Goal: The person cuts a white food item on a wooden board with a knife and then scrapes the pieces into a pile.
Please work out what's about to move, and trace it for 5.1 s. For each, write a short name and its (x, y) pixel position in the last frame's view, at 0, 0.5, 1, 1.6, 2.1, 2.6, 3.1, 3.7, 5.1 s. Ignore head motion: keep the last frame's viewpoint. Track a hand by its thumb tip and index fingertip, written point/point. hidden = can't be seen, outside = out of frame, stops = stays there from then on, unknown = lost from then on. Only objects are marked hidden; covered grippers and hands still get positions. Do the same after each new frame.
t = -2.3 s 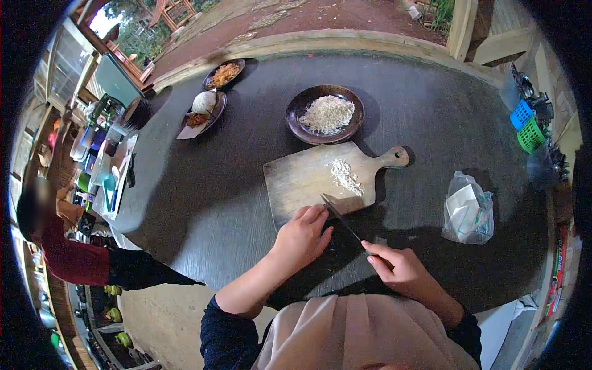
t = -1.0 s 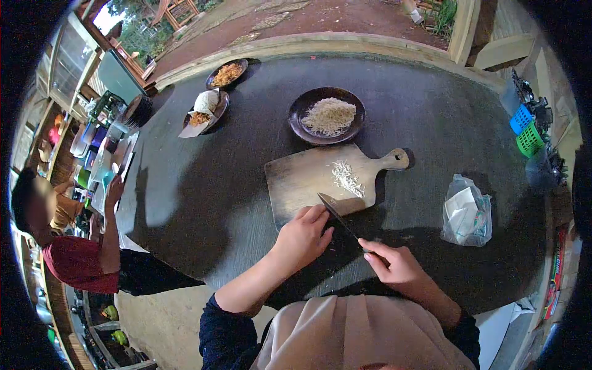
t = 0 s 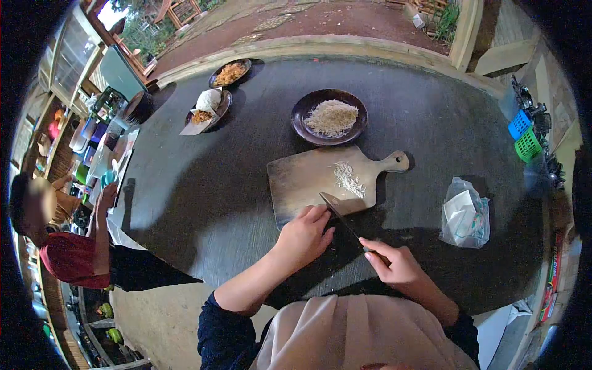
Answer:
kitchen knife: (346, 222) (352, 231) (352, 222) (348, 225) (349, 229) (345, 226) (347, 222) (359, 221) (347, 224)

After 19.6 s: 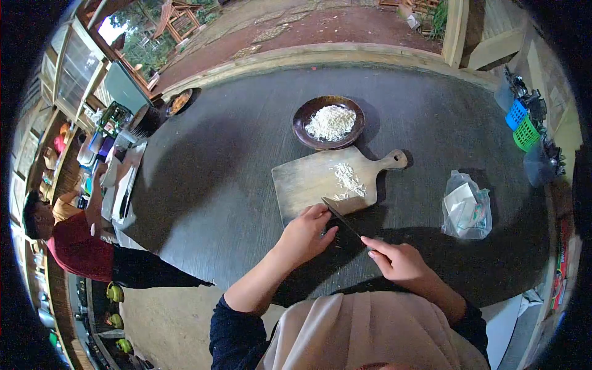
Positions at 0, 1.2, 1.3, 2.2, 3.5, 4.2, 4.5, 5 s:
kitchen knife: (351, 228) (353, 229) (353, 229) (351, 228) (363, 233) (359, 224) (356, 230) (358, 231)
right hand: (371, 256)/(364, 238) (373, 257)/(366, 240) (374, 256)/(366, 239) (371, 255)/(364, 238) (380, 262)/(377, 241) (377, 256)/(370, 236) (378, 262)/(369, 242) (381, 261)/(372, 242)

